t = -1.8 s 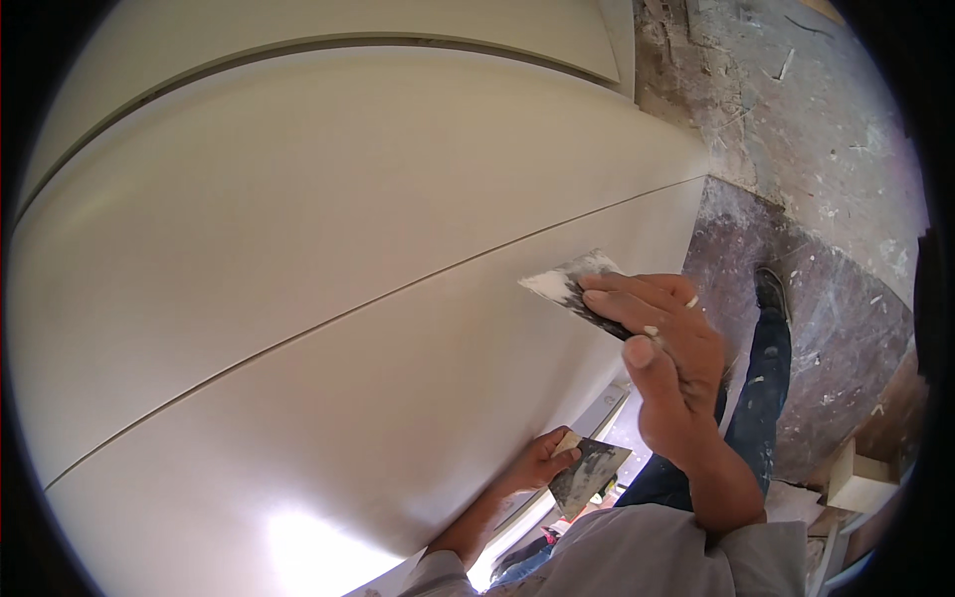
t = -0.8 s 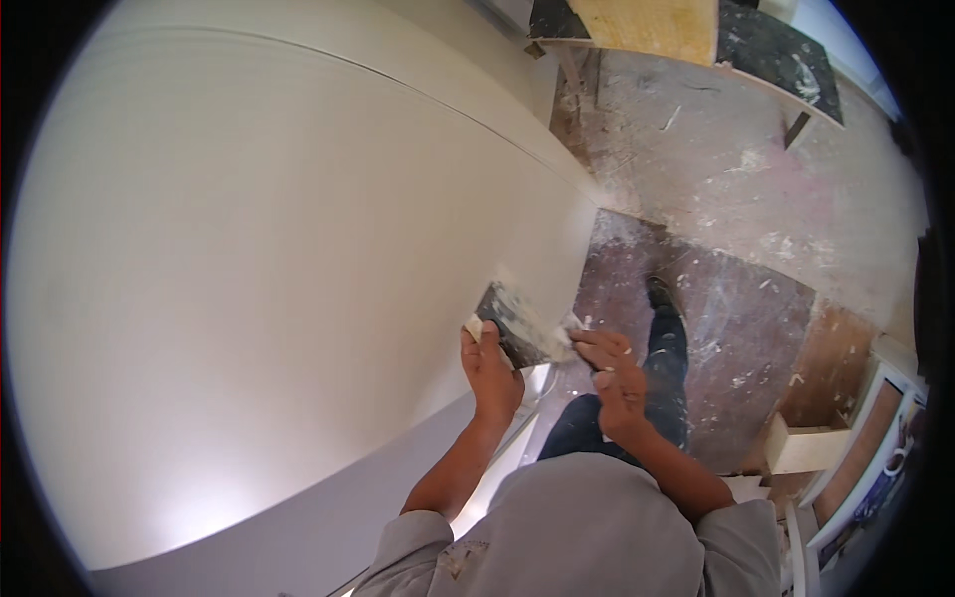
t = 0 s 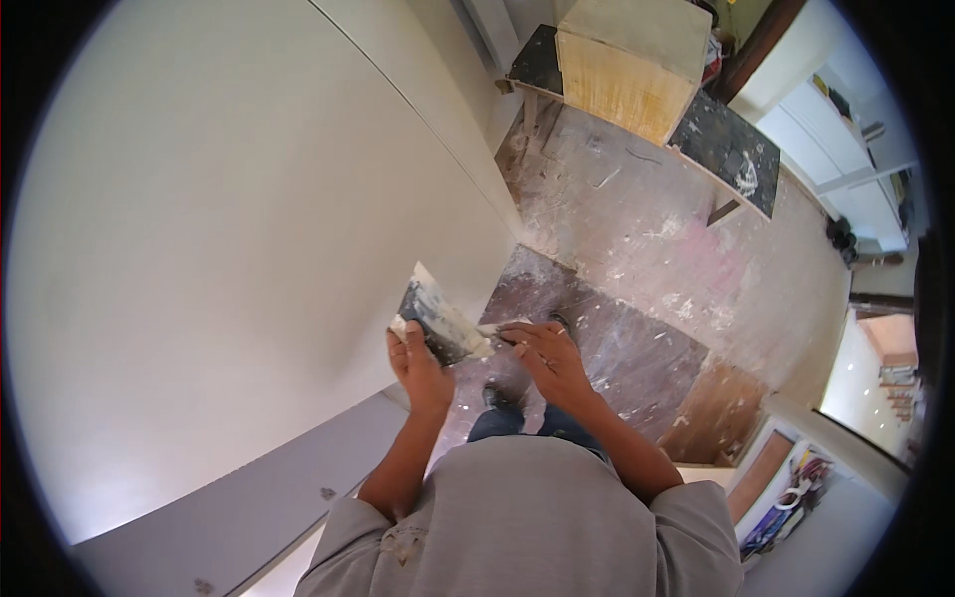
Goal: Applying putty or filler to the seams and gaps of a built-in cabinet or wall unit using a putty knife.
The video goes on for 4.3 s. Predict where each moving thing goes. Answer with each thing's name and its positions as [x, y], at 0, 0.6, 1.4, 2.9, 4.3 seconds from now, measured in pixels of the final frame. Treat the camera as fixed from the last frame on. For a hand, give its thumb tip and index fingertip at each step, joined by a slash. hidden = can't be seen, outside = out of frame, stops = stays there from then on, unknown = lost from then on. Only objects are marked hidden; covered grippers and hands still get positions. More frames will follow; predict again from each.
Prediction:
metal putty scraper blade: [439, 318] [430, 419] [483, 405] [573, 408] [557, 389]
metal putty scraper blade: [501, 331] [572, 276] [558, 355] [457, 155] [442, 146]
left hand: [411, 322]/[414, 317] [414, 434]/[410, 424] [475, 436]/[471, 428] [563, 429]/[551, 418] [547, 413]/[534, 400]
right hand: [525, 343]/[513, 330] [577, 261]/[570, 264] [568, 340]/[546, 339] [473, 142]/[458, 146] [455, 133]/[443, 136]

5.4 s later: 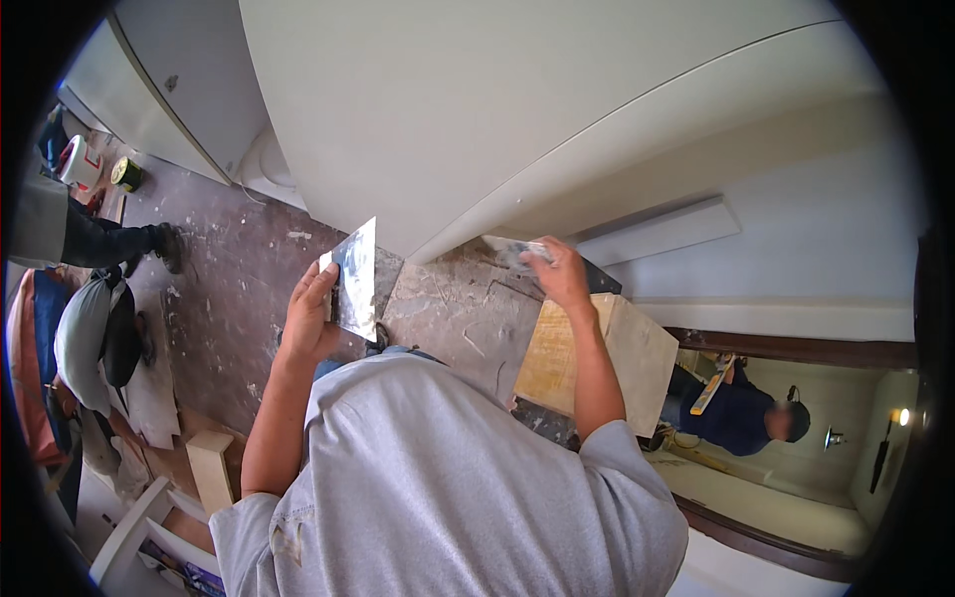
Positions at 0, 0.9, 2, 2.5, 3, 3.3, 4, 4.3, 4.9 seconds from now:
metal putty scraper blade: [354, 281] [363, 292] [355, 287] [342, 287] [376, 278] [360, 283] [366, 274] stops
metal putty scraper blade: [519, 252] [528, 231] [515, 232] [521, 227] [537, 234] [526, 222] [495, 237] [485, 238] [479, 234]
right hand: [520, 255]/[527, 244] [544, 231]/[547, 226] [519, 237]/[527, 228] [527, 231]/[533, 224] [535, 241]/[533, 228] [525, 228]/[528, 217] [500, 242]/[500, 219] [494, 241]/[493, 214] [485, 238]/[485, 212]

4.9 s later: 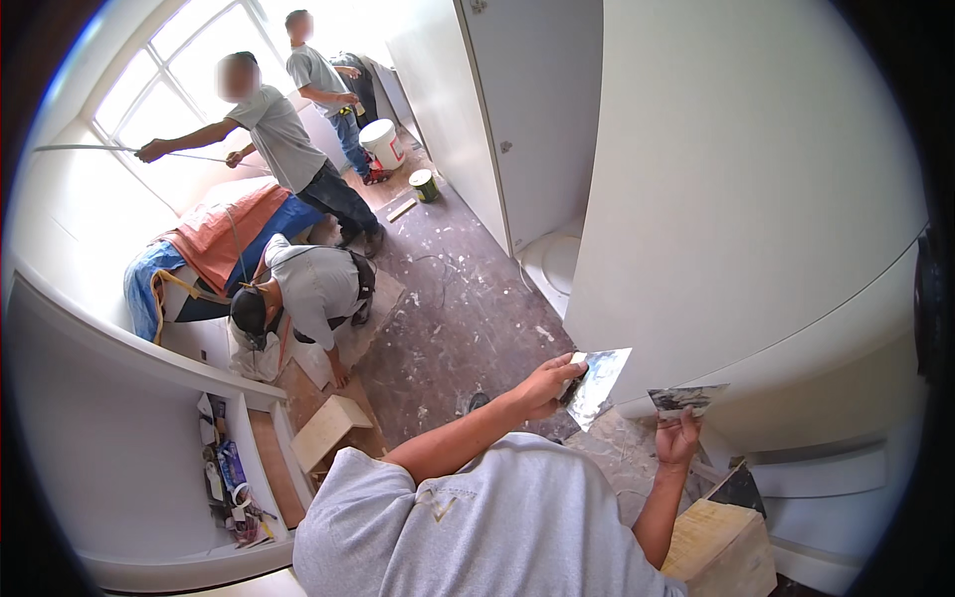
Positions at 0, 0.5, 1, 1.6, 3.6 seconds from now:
metal putty scraper blade: [685, 401] [686, 403] [687, 400] [693, 382] [648, 390]
right hand: [688, 406]/[698, 387] [689, 408]/[697, 391] [688, 404]/[696, 386] [694, 393]/[694, 373] [657, 392]/[656, 374]

